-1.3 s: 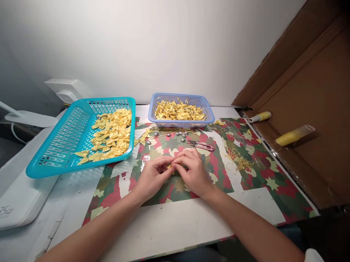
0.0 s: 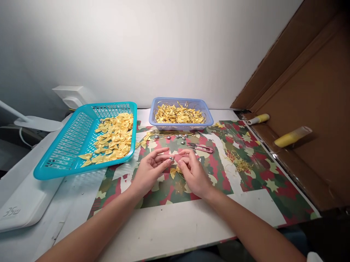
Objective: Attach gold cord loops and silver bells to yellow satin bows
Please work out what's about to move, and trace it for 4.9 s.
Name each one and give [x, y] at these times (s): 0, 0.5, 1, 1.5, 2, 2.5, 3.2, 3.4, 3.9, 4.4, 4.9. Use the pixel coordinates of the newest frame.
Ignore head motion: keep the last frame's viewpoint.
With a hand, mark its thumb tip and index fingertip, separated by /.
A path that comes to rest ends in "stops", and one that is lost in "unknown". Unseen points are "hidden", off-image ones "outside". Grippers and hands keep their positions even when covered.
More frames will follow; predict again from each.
yellow satin bow: [175, 171] [175, 171] [175, 171] [178, 170] [175, 161] [175, 162] [176, 164] stops
small silver bell: [172, 159] [174, 161] [178, 168] [183, 174] [180, 170] [176, 167] stops
left hand: [173, 160]/[169, 149] [175, 163]/[170, 151] [173, 163]/[173, 167] [177, 173]/[175, 173] [174, 165]/[173, 162] [173, 164]/[173, 166] [174, 168]/[170, 169] stops
right hand: [180, 160]/[178, 157] [179, 162]/[180, 161] [175, 167]/[172, 166] [183, 161]/[180, 162] [184, 159]/[179, 164] [183, 164]/[186, 174] [180, 169]/[185, 177] stops

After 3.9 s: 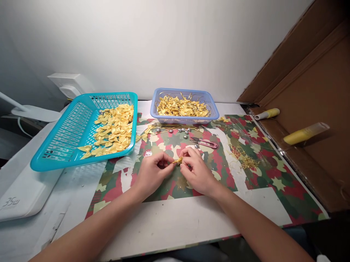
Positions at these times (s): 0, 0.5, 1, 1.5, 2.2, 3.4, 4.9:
yellow satin bow: [178, 161] [178, 160] [180, 160] [179, 160] [179, 161] [177, 160] [178, 173]
gold cord loop: hidden hidden hidden hidden hidden [177, 169] [186, 163]
right hand: [183, 165]/[189, 174] [183, 165]/[189, 173] [183, 164]/[190, 173] [183, 165]/[189, 173] [182, 164]/[186, 172] [173, 171]/[181, 162] [199, 140]/[199, 144]

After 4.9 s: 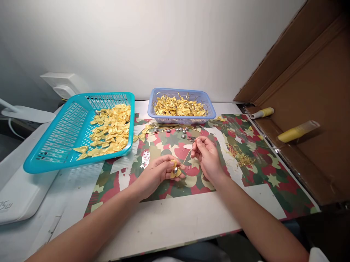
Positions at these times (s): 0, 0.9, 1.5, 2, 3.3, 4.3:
yellow satin bow: [176, 172] [180, 170] [193, 182] [188, 173] stops
gold cord loop: [184, 162] [189, 157] [189, 167] [184, 156] hidden [183, 160]
thin metal needle: [192, 147] [203, 137] [187, 145] [176, 141] stops
left hand: [178, 162]/[178, 166] [184, 172]/[184, 169] [191, 191]/[193, 183] [187, 183]/[187, 174] [168, 157]/[164, 164] [166, 156]/[166, 160]
right hand: [196, 139]/[196, 143] [200, 136]/[203, 140] [184, 141]/[185, 145] [176, 131]/[176, 135] [176, 156]/[179, 164] [188, 154]/[188, 160]

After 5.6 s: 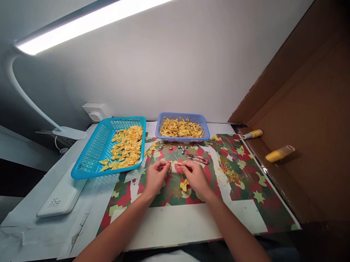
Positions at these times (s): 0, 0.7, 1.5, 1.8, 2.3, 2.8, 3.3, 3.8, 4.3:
yellow satin bow: [184, 186] [184, 186] [184, 186] [184, 186] [184, 186] [184, 186] [185, 182] [183, 177] [181, 176]
gold cord loop: [180, 172] [172, 171] [178, 177] [178, 177] [177, 180] [179, 175] [183, 183] hidden hidden
left hand: [171, 163]/[171, 167] [171, 165]/[170, 167] [177, 172]/[177, 171] [177, 172]/[177, 173] [177, 172]/[176, 175] [179, 176]/[177, 177] [183, 187]/[182, 184] [183, 182]/[182, 184] [184, 181]/[181, 175]
right hand: [181, 165]/[175, 165] [175, 171]/[174, 170] [181, 169]/[180, 171] [179, 171]/[178, 172] [181, 172]/[178, 173] [182, 174]/[181, 177] [192, 181]/[189, 183] [189, 180]/[187, 182] [186, 180]/[184, 181]

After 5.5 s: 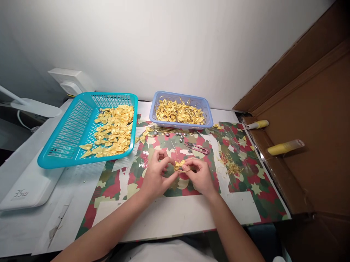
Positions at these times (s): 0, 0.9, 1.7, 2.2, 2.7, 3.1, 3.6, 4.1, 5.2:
left hand: [178, 169]/[176, 167] [179, 166]/[179, 169] [178, 165]/[176, 170] [181, 171]/[176, 171] [180, 169]/[177, 167] [180, 169]/[178, 168] [176, 162]/[174, 165] [179, 168]/[176, 172] [180, 170]/[177, 175]

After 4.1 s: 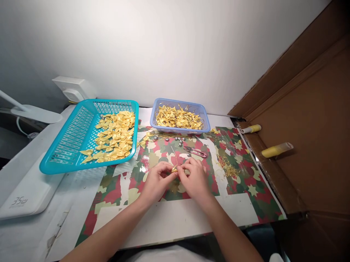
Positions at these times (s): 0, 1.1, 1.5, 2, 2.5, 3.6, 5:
yellow satin bow: [175, 170] [177, 171] [175, 171] [174, 167] [176, 168] [186, 192] [169, 165]
small silver bell: hidden [182, 168] [179, 169] [176, 170] [177, 173] hidden [168, 169]
gold cord loop: hidden hidden hidden [180, 176] [183, 181] [179, 191] [163, 177]
left hand: [180, 171]/[177, 175] [180, 173]/[178, 178] [177, 171]/[176, 174] [177, 166]/[173, 168] [178, 169]/[176, 170] [186, 191]/[183, 192] [170, 164]/[165, 168]
right hand: [180, 167]/[179, 175] [183, 173]/[179, 171] [182, 171]/[179, 176] [190, 181]/[187, 186] [201, 174]/[198, 182] [179, 159]/[180, 161] [179, 170]/[174, 172]

